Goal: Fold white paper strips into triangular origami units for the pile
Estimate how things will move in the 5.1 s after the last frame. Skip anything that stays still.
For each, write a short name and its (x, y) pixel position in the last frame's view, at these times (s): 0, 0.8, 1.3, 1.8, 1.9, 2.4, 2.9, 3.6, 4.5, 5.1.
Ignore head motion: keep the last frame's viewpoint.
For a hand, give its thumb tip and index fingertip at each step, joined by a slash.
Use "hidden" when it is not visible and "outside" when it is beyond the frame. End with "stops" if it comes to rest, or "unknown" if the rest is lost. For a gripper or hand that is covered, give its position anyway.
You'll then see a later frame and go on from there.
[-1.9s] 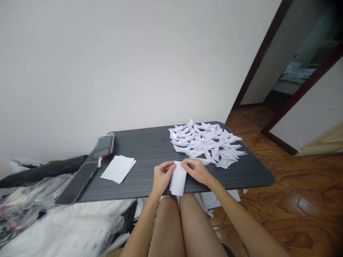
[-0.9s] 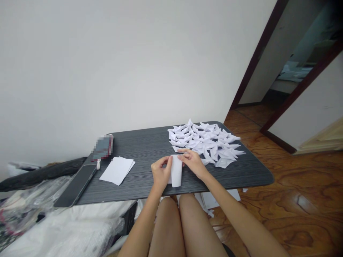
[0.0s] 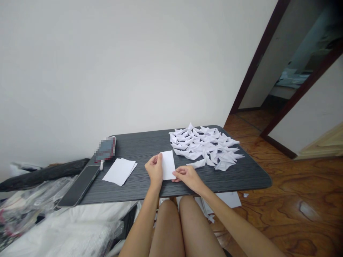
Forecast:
folded white paper sheet: (168, 166) (170, 162) (168, 138) (170, 145) (171, 146) (173, 146) (176, 149) (174, 145) (178, 146) (174, 150)
left hand: (161, 154)/(162, 154) (159, 147)/(158, 151) (165, 135)/(167, 136) (166, 142)/(167, 141) (166, 143)/(167, 143) (170, 143)/(171, 139) (173, 145)/(174, 147) (170, 142)/(171, 146) (177, 146)/(177, 149) (173, 144)/(173, 150)
right hand: (172, 171)/(173, 174) (182, 159)/(181, 165) (170, 134)/(168, 134) (174, 142)/(170, 142) (175, 142)/(170, 143) (177, 141)/(171, 142) (173, 142)/(171, 144) (175, 139)/(175, 142) (176, 138)/(176, 143) (173, 142)/(176, 148)

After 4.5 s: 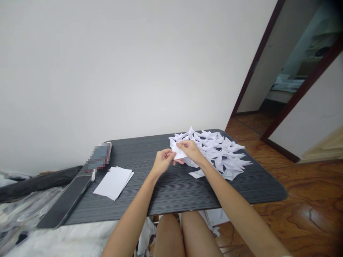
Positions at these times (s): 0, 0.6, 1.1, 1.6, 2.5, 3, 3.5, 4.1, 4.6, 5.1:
folded white paper sheet: (179, 153) (175, 158) (175, 152) (176, 151) (174, 145) (175, 150) stops
left hand: (178, 153)/(179, 156) (173, 150)/(174, 158) (169, 148)/(173, 147) (174, 152)/(175, 144) (170, 152)/(172, 149) (171, 151)/(172, 149) (172, 152)/(173, 153) (170, 149)/(173, 146) (171, 153)/(174, 145) (172, 151)/(175, 153)
right hand: (177, 144)/(177, 150) (174, 148)/(177, 155) (175, 144)/(177, 153) (175, 143)/(174, 154) (176, 152)/(172, 150) (175, 146)/(174, 149) (176, 145)/(179, 145) (176, 148)/(171, 142) (180, 149)/(176, 147) (175, 151)/(174, 153)

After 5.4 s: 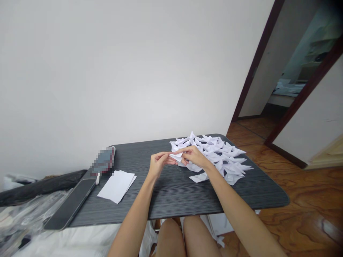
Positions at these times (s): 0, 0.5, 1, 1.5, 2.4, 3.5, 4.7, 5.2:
folded white paper sheet: (176, 156) (178, 158) (178, 158) (176, 154) (173, 150) (172, 150) stops
left hand: (169, 154)/(174, 154) (174, 156)/(176, 158) (175, 158)/(177, 158) (171, 155)/(173, 158) (172, 155)/(172, 153) (170, 153)/(173, 150) (169, 153)/(170, 150) (170, 154)/(169, 148)
right hand: (181, 156)/(173, 154) (183, 158)/(175, 159) (177, 156)/(176, 156) (183, 145)/(178, 146) (174, 153)/(170, 147) (171, 155)/(170, 156) (176, 153)/(172, 152) (176, 152)/(174, 151)

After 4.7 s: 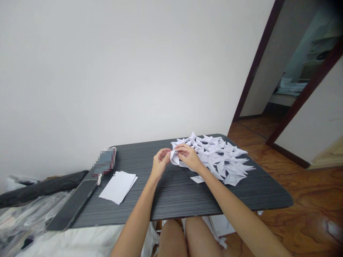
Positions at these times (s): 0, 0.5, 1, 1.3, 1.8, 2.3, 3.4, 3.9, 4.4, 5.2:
left hand: (170, 153)/(171, 151) (171, 155)/(170, 148) (172, 156)/(169, 146) (174, 159)/(174, 149) (170, 153)/(172, 155) (170, 153)/(172, 156) (169, 154)/(170, 159) (177, 157)/(176, 162) (169, 153)/(173, 156) (171, 155)/(175, 150)
right hand: (177, 153)/(173, 153) (177, 152)/(175, 152) (175, 154)/(171, 150) (180, 153)/(171, 150) (179, 156)/(169, 155) (179, 156)/(170, 155) (173, 155)/(176, 159) (177, 150)/(178, 155) (172, 155)/(175, 160) (175, 154)/(171, 148)

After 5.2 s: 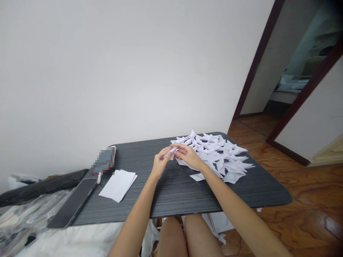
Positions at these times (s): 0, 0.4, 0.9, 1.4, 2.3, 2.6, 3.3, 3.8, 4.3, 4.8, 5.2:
right hand: (174, 153)/(170, 146) (176, 155)/(171, 147) (177, 155)/(172, 146) (175, 155)/(171, 152) (177, 153)/(174, 151) (176, 154)/(173, 152) (177, 151)/(176, 152) (177, 152)/(178, 152) (178, 151)/(183, 152) (176, 153)/(177, 152) (176, 156)/(179, 155)

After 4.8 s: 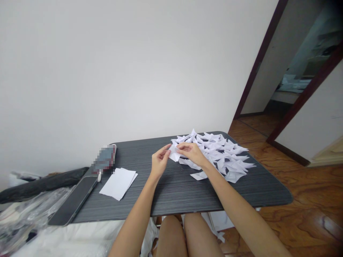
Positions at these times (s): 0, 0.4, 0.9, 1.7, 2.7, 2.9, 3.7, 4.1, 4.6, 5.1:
left hand: (171, 152)/(171, 145) (174, 154)/(175, 153) (173, 153)/(172, 150) (175, 155)/(175, 147) (173, 158)/(179, 148) (170, 157)/(179, 151) (173, 156)/(176, 152) (175, 155)/(177, 155) stops

